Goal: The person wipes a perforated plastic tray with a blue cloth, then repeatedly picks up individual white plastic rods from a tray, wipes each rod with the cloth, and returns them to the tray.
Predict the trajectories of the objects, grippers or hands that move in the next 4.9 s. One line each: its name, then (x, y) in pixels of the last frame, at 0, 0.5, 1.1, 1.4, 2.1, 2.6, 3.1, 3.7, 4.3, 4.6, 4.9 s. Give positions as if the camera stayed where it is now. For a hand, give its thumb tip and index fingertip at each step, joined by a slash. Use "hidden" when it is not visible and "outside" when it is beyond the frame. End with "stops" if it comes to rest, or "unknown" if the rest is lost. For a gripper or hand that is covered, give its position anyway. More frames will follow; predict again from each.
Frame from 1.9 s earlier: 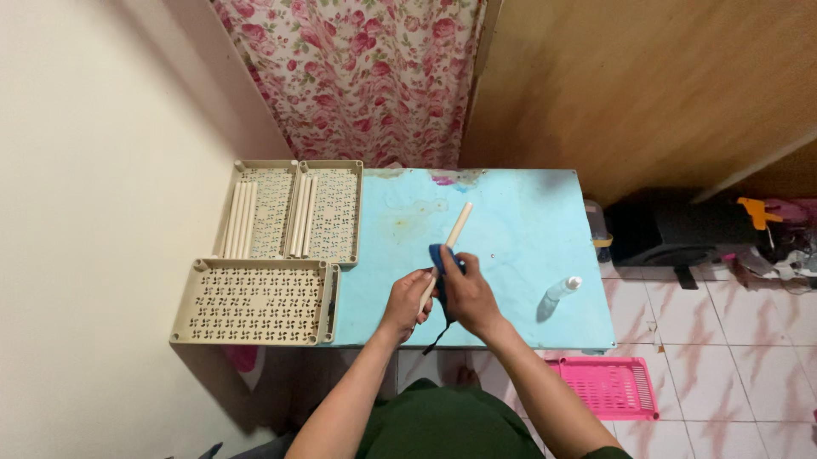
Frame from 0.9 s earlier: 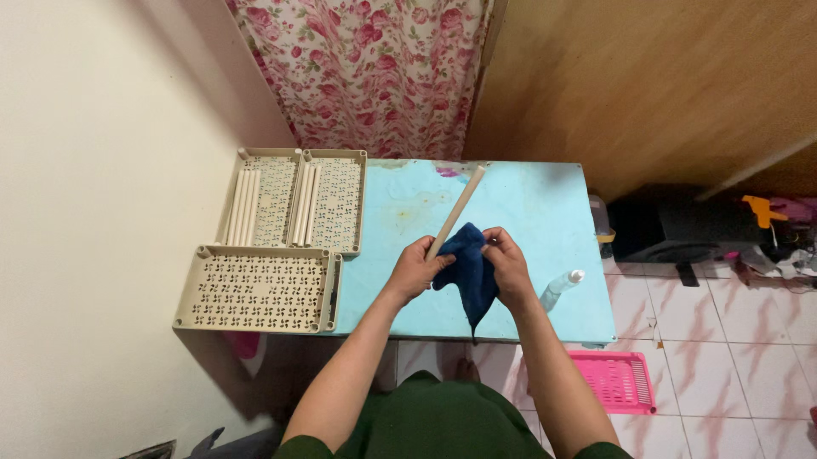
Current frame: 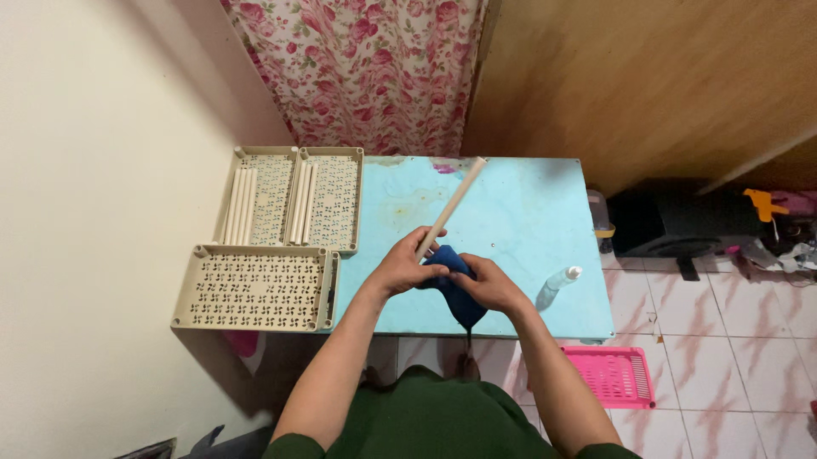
blue cloth: (457, 283) (487, 261) (462, 224) (478, 203) (488, 215) (451, 283) (471, 195) (448, 219) (425, 252) (481, 202) (444, 264)
white plastic rod: (449, 212) (441, 215) (454, 234) (457, 227) (436, 231) (400, 198) (455, 220) (448, 221) (443, 230) (454, 237) (454, 236)
left hand: (449, 272)/(443, 237) (431, 248)/(440, 245) (426, 257)/(438, 254) (432, 265)/(437, 254) (408, 247)/(405, 222) (402, 211)/(417, 218) (417, 236)/(438, 247) (416, 231)/(432, 243) (398, 225)/(434, 239) (432, 250)/(452, 252) (435, 253)/(448, 246)
right hand: (450, 276)/(446, 268) (480, 244)/(490, 239) (462, 247)/(455, 219) (471, 224)/(470, 195) (484, 226)/(489, 215) (436, 269)/(443, 261) (470, 219)/(463, 192) (455, 240)/(444, 211) (434, 273)/(420, 248) (480, 217)/(476, 194) (450, 285)/(441, 257)

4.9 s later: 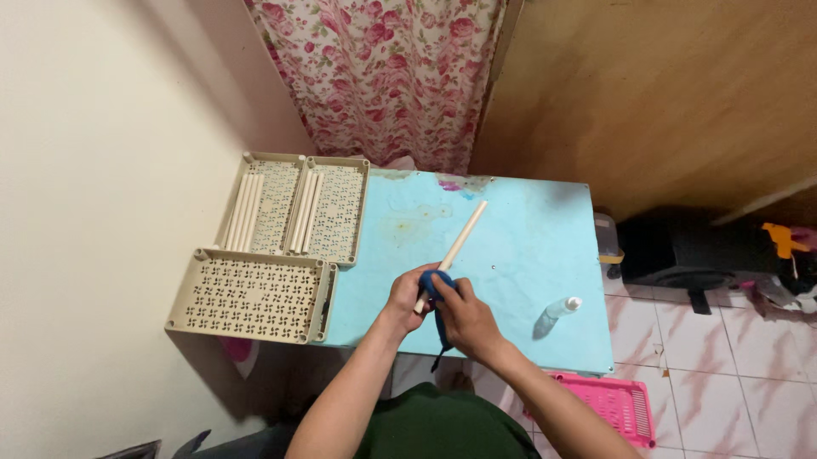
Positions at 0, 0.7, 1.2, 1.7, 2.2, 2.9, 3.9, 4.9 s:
blue cloth: (435, 287) (467, 268) (470, 270) (493, 249) (433, 274) (486, 304) (474, 307) (474, 307)
white plastic rod: (451, 256) (482, 252) (486, 257) (500, 248) (485, 265) (404, 269) (349, 277) (262, 260)
left hand: (430, 272)/(444, 266) (460, 283)/(451, 268) (460, 282)/(448, 267) (445, 270)/(444, 264) (420, 280)/(418, 278) (354, 267)/(353, 266) (288, 275)/(288, 271) (218, 263)/(211, 251)
right hand: (440, 307)/(433, 278) (470, 287)/(462, 264) (482, 285)/(468, 258) (495, 260)/(492, 246) (440, 287)/(435, 270) (480, 295)/(497, 280) (398, 280)/(405, 276) (294, 279)/(307, 262)

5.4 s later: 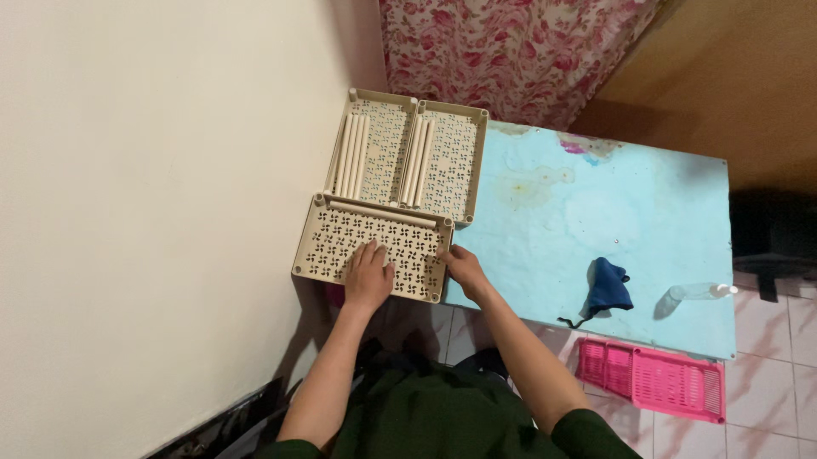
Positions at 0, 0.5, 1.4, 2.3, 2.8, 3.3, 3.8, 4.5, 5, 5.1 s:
blue cloth: (608, 287) (608, 287) (608, 287) (608, 287) (608, 287) (602, 274) (620, 274) (616, 277) (643, 255) (621, 268)
white plastic rod: (424, 164) (424, 164) (427, 155) (476, 182) (502, 235) (526, 235) (562, 222) (566, 205) (590, 215) (590, 227)
left hand: (391, 263)/(381, 246) (390, 264)/(382, 247) (423, 193)/(419, 198) (471, 212)/(469, 210) (504, 263)/(500, 262) (537, 264)/(537, 260) (612, 271)/(595, 251) (614, 257)/(600, 255) (582, 260)/(588, 253) (584, 262)/(586, 263)
right hand: (444, 248)/(445, 247) (436, 250)/(437, 247) (453, 184)/(454, 180) (477, 187)/(473, 184) (512, 249)/(507, 243) (591, 276)/(613, 271) (611, 278)/(619, 244) (622, 265)/(614, 253) (623, 262)/(647, 242) (613, 284)/(627, 259)

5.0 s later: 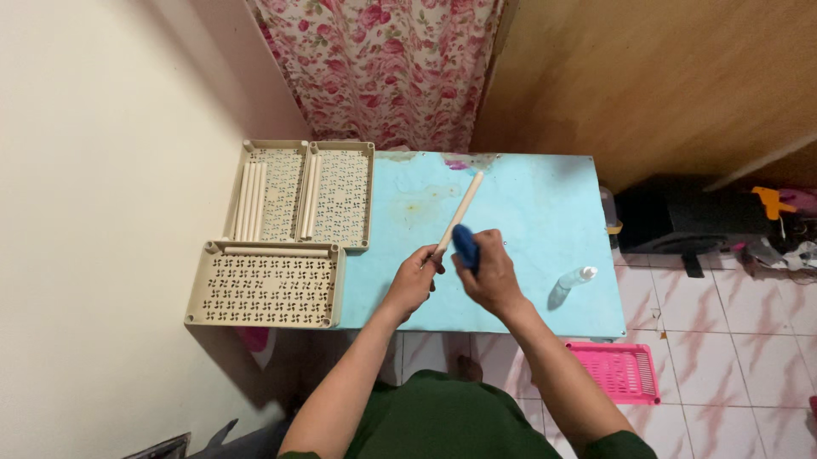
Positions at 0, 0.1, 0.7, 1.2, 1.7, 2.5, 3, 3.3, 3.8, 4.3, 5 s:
blue cloth: (465, 247) (441, 262) (450, 270) (453, 271) (496, 250) (486, 267) (465, 272) (472, 247) (467, 254) (471, 240) (470, 230)
white plastic rod: (457, 219) (460, 230) (467, 246) (480, 256) (458, 264) (450, 235) (442, 228) (469, 248) (468, 247) (462, 247) (452, 256)
left hand: (435, 261)/(444, 254) (438, 263)/(445, 264) (446, 281)/(441, 271) (436, 283)/(437, 274) (427, 273)/(428, 270) (429, 244)/(435, 237) (435, 235)/(445, 234) (451, 266)/(463, 264) (455, 274)/(460, 264) (445, 268)/(452, 259) (439, 264)/(451, 254)
right hand: (460, 256)/(474, 235) (452, 279)/(447, 253) (458, 285)/(444, 261) (460, 280)/(449, 261) (496, 246)/(494, 239) (480, 262)/(487, 255) (467, 277)/(465, 248) (476, 261)/(465, 235) (469, 270)/(463, 242) (478, 255)/(468, 227) (479, 249)/(474, 223)

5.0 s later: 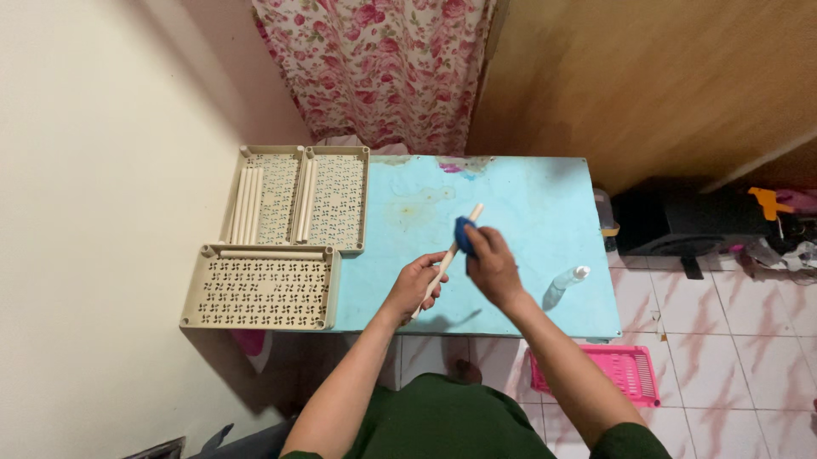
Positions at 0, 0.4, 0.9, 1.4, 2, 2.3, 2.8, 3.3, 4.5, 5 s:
blue cloth: (465, 235) (476, 227) (461, 238) (448, 253) (432, 272) (442, 257) (456, 245) (479, 228) (510, 294) (510, 294)
white plastic rod: (448, 260) (443, 267) (440, 263) (439, 262) (436, 258) (439, 261) (441, 259) (440, 268) (413, 254) (348, 261)
left hand: (435, 269)/(447, 259) (433, 273)/(446, 263) (427, 269)/(441, 259) (426, 259)/(442, 261) (424, 262)/(440, 252) (429, 261)/(443, 254) (430, 262)/(445, 258) (432, 266)/(446, 260) (414, 265)/(416, 259) (327, 256)/(335, 258)
right hand: (475, 253)/(469, 227) (482, 242)/(478, 214) (470, 256)/(463, 230) (466, 264)/(450, 248) (453, 282)/(434, 268) (459, 273)/(443, 256) (470, 261)/(457, 238) (489, 246)/(480, 219) (468, 280)/(474, 263) (387, 284)/(387, 272)

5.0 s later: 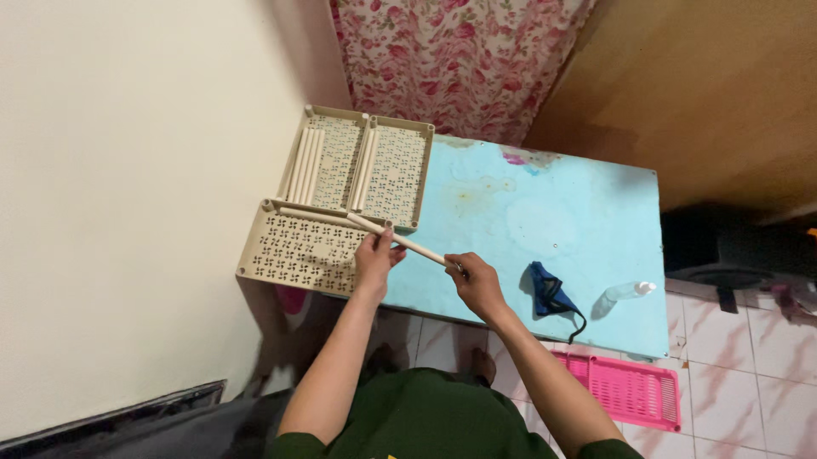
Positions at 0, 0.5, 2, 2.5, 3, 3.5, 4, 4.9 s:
blue cloth: (549, 291) (549, 291) (549, 291) (549, 291) (549, 291) (549, 291) (549, 291) (505, 235)
white plastic rod: (403, 241) (333, 231) (323, 226) stops
white plastic rod: (368, 170) (368, 170) (368, 170) (372, 156) (395, 141) (414, 211) (460, 217) (506, 224)
left hand: (387, 233)/(393, 236) (307, 222)/(305, 227) (365, 184)/(359, 193) (370, 188)/(370, 189) (403, 170)/(399, 172) (411, 208)/(412, 209) (462, 225)/(461, 221) (495, 238)/(501, 239)
right hand: (446, 269)/(447, 257) (380, 239)/(382, 227) (401, 195)/(407, 188) (408, 197)/(411, 187) (405, 186)/(406, 182) (416, 257)/(416, 253) (497, 254)/(505, 246) (523, 242)/(521, 218)

